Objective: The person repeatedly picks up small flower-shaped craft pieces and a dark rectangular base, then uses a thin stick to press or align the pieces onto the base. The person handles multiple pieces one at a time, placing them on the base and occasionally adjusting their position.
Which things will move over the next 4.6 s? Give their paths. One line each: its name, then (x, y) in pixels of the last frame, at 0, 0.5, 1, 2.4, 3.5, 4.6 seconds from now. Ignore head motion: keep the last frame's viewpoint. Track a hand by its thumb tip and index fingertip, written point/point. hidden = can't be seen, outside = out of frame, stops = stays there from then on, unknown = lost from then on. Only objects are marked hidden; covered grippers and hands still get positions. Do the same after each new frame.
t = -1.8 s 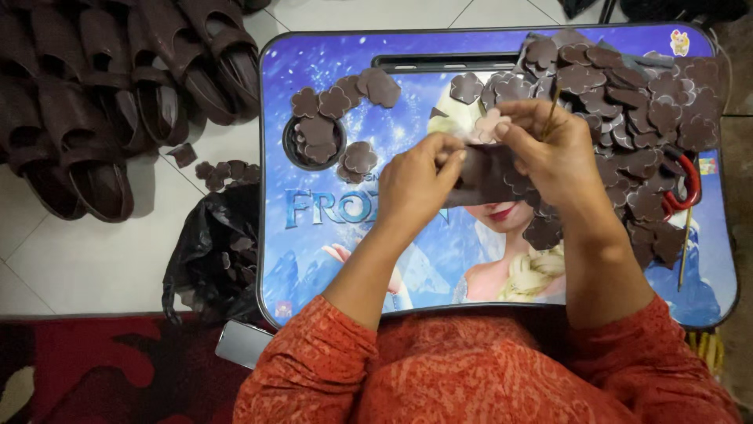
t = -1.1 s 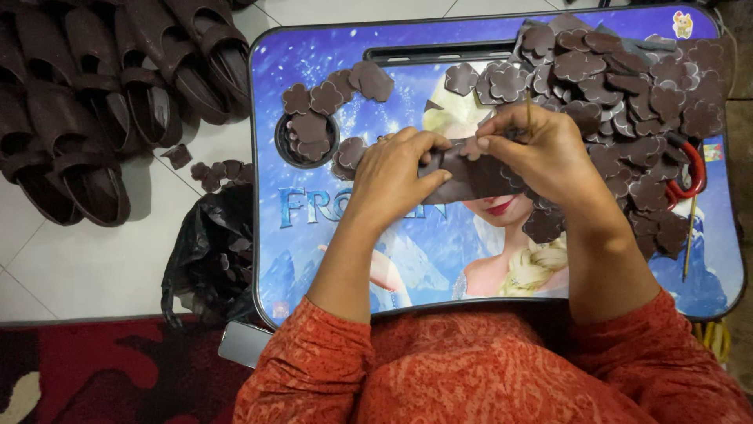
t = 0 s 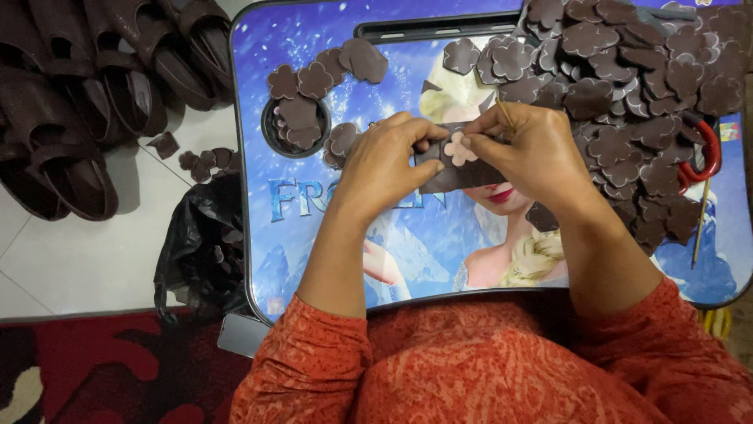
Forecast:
pale pink flower template: (460, 148) (451, 140) (475, 134) (479, 138) (499, 138) (554, 153)
thin yellow marking stick: (505, 114) (483, 118) (518, 112) (519, 116) (528, 106) (588, 117)
small brown leather piece: (455, 151) (450, 142) (474, 137) (478, 140) (498, 140) (554, 155)
left hand: (437, 168)/(442, 135) (442, 149)/(437, 129) (460, 142)/(455, 126) (464, 142)/(459, 131) (494, 146)/(481, 129) (549, 162)/(540, 146)
right hand: (468, 139)/(474, 130) (461, 132)/(464, 123) (492, 136)/(491, 118) (494, 138)/(493, 122) (513, 143)/(516, 125) (575, 151)/(570, 139)

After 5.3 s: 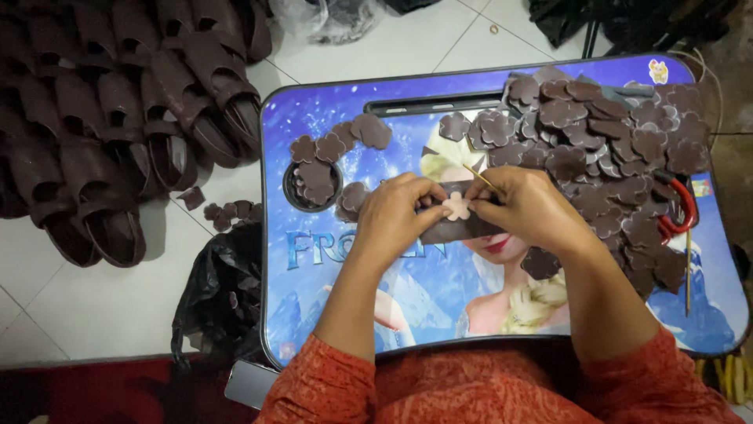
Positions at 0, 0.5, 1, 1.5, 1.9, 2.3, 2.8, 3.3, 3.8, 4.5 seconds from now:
pale pink flower template: (456, 206) (447, 212) (448, 213) (452, 213) (455, 217) (445, 215) (436, 211) (435, 209) (431, 202) (431, 198)
thin yellow marking stick: (480, 178) (469, 182) (470, 186) (472, 186) (476, 187) (467, 195) (453, 206) (450, 207) (448, 194) (455, 181)
small brown leather piece: (455, 207) (446, 213) (448, 214) (451, 214) (447, 214) (444, 215) (432, 211) (430, 209) (427, 202) (427, 198)
left hand: (446, 214)/(438, 199) (439, 219)/(432, 206) (440, 219)/(432, 208) (443, 219)/(436, 208) (443, 222)/(447, 214) (441, 258)/(442, 219) (433, 267)/(435, 266) (433, 262)/(433, 258) (433, 252)/(434, 236) (431, 241)/(430, 204)
right hand: (477, 207)/(473, 196) (465, 211)/(463, 201) (466, 214)/(464, 203) (469, 214)/(466, 203) (471, 211)/(469, 205) (489, 175)/(473, 187) (435, 212)/(434, 206) (431, 214)/(432, 208) (429, 201)/(430, 196) (435, 185)/(436, 181)

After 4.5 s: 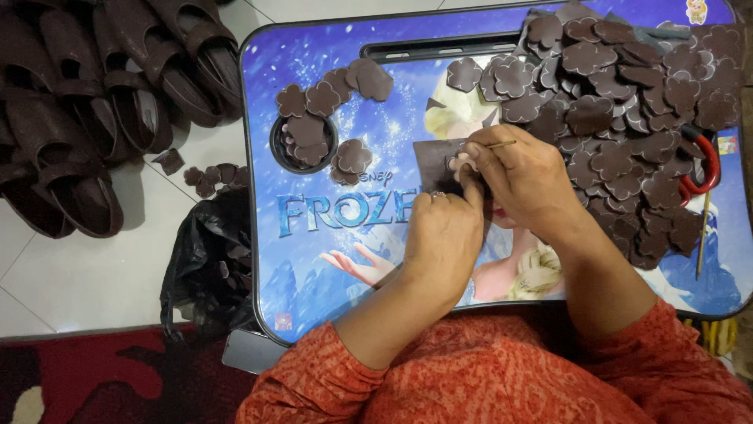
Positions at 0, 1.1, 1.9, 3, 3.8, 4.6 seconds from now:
pale pink flower template: (462, 165) (476, 161) (481, 161) (487, 163) (494, 178) (501, 176)
thin yellow marking stick: (499, 145) (522, 141) (531, 144) (540, 144) (538, 157) (546, 156)
small brown leather piece: (458, 165) (470, 162) (475, 162) hidden hidden hidden
left hand: (460, 215)/(460, 172) (467, 206)/(471, 178) (470, 204)/(476, 178) (480, 202)/(481, 176) (484, 179)/(486, 175) (488, 180)/(493, 172)
right hand: (473, 150)/(475, 145) (494, 145)/(499, 142) (503, 146)/(507, 145) (512, 147)/(517, 149) (513, 162)/(519, 161) (521, 163)/(526, 163)

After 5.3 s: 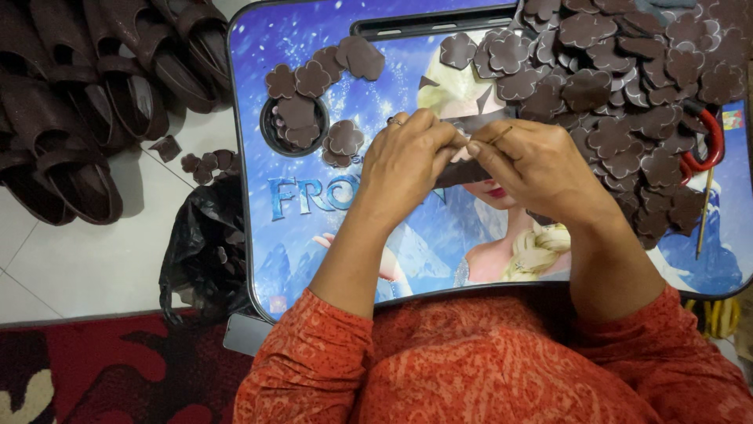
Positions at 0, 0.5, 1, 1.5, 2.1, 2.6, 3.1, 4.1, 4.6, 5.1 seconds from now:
pale pink flower template: (462, 148) (462, 148) (458, 152) (459, 153) (458, 150) (462, 148) (463, 148) (471, 149) (468, 143) (450, 107)
thin yellow marking stick: (497, 137) (499, 137) (494, 145) (490, 148) (489, 150) (497, 142) (499, 141) (515, 131) (536, 114) (501, 136)
left hand: (454, 153)/(458, 144) (455, 152)/(457, 142) (456, 149)/(453, 140) (449, 146)/(455, 140) (449, 147)/(455, 138) (450, 145)/(458, 138) (459, 155)/(456, 140) (462, 156)/(460, 142) (478, 153)/(461, 127) (447, 102)/(436, 96)
right hand: (469, 162)/(475, 145) (471, 175)/(475, 151) (464, 166)/(469, 151) (463, 159)/(472, 147) (467, 174)/(468, 154) (468, 173)/(476, 151) (469, 163)/(477, 148) (490, 141)/(497, 138) (550, 114)/(529, 115) (487, 164)/(495, 127)

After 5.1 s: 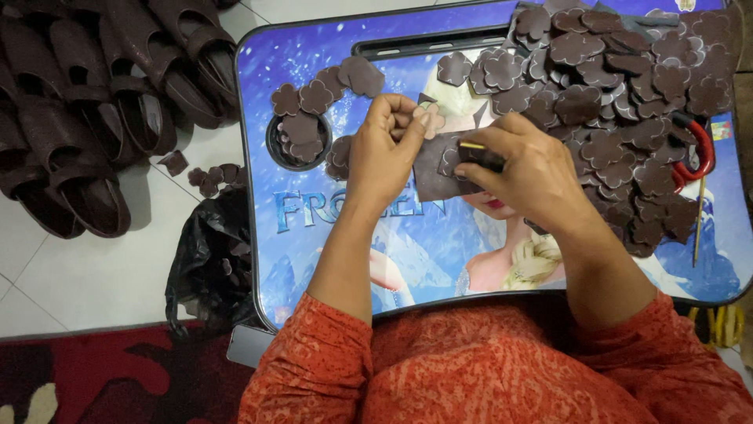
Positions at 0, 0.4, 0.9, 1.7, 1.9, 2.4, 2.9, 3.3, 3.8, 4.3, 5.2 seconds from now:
pale pink flower template: (428, 120) (441, 138) (478, 156) (457, 152) (457, 152) (462, 151) (479, 137) (476, 139) (470, 140) (471, 135) (455, 154)
thin yellow marking stick: (474, 146) (499, 134) (494, 134) (485, 135) (484, 134) (486, 134) (511, 122) (515, 119) (510, 120) (515, 114) (477, 132)
small brown leather piece: (455, 161) (487, 143) hidden hidden hidden hidden hidden hidden hidden hidden hidden
second small brown leather piece: (341, 153) (341, 153) (341, 153) (334, 141) (336, 142) (341, 145) (442, 152) (438, 157) (448, 154) stops
left hand: (425, 115)/(415, 110) (438, 130)/(434, 120) (475, 154)/(471, 139) (347, 144)/(320, 133) (332, 139)/(319, 131) (358, 149)/(337, 137) (450, 164)/(437, 137) (424, 177)/(432, 135) (446, 180)/(431, 136) (437, 178)/(440, 138) (443, 174)/(434, 141)
right hand: (463, 173)/(469, 138) (494, 145)/(495, 130) (522, 113)/(536, 84) (467, 143)/(472, 125) (465, 143)/(472, 125) (470, 140)/(475, 126) (489, 125)/(498, 114) (491, 130)/(497, 121) (480, 130)/(485, 125) (487, 122)/(491, 119) (468, 143)/(470, 128)

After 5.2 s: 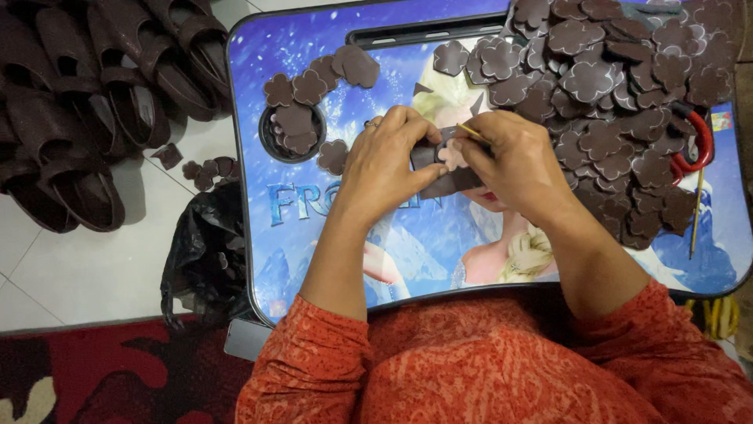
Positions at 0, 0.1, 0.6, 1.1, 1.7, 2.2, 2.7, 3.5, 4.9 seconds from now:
thin yellow marking stick: (474, 133) (489, 124) (495, 124) (482, 128) (483, 125) (483, 129) (492, 135) (491, 139) (483, 142)
left hand: (441, 173)/(433, 142) (441, 174)/(434, 142) (436, 157)/(447, 138) (434, 158)/(435, 145) (442, 170)/(437, 142) (445, 170)/(438, 142) (445, 170)/(440, 143) (443, 171)/(441, 145) (456, 218)/(454, 203)
right hand: (465, 143)/(467, 129) (475, 136)/(475, 124) (471, 141)/(476, 137) (471, 143)/(477, 137) (471, 140)/(477, 135) (473, 145)/(475, 134) (484, 156)/(479, 132) (484, 157)/(478, 134) (460, 149)/(459, 150)

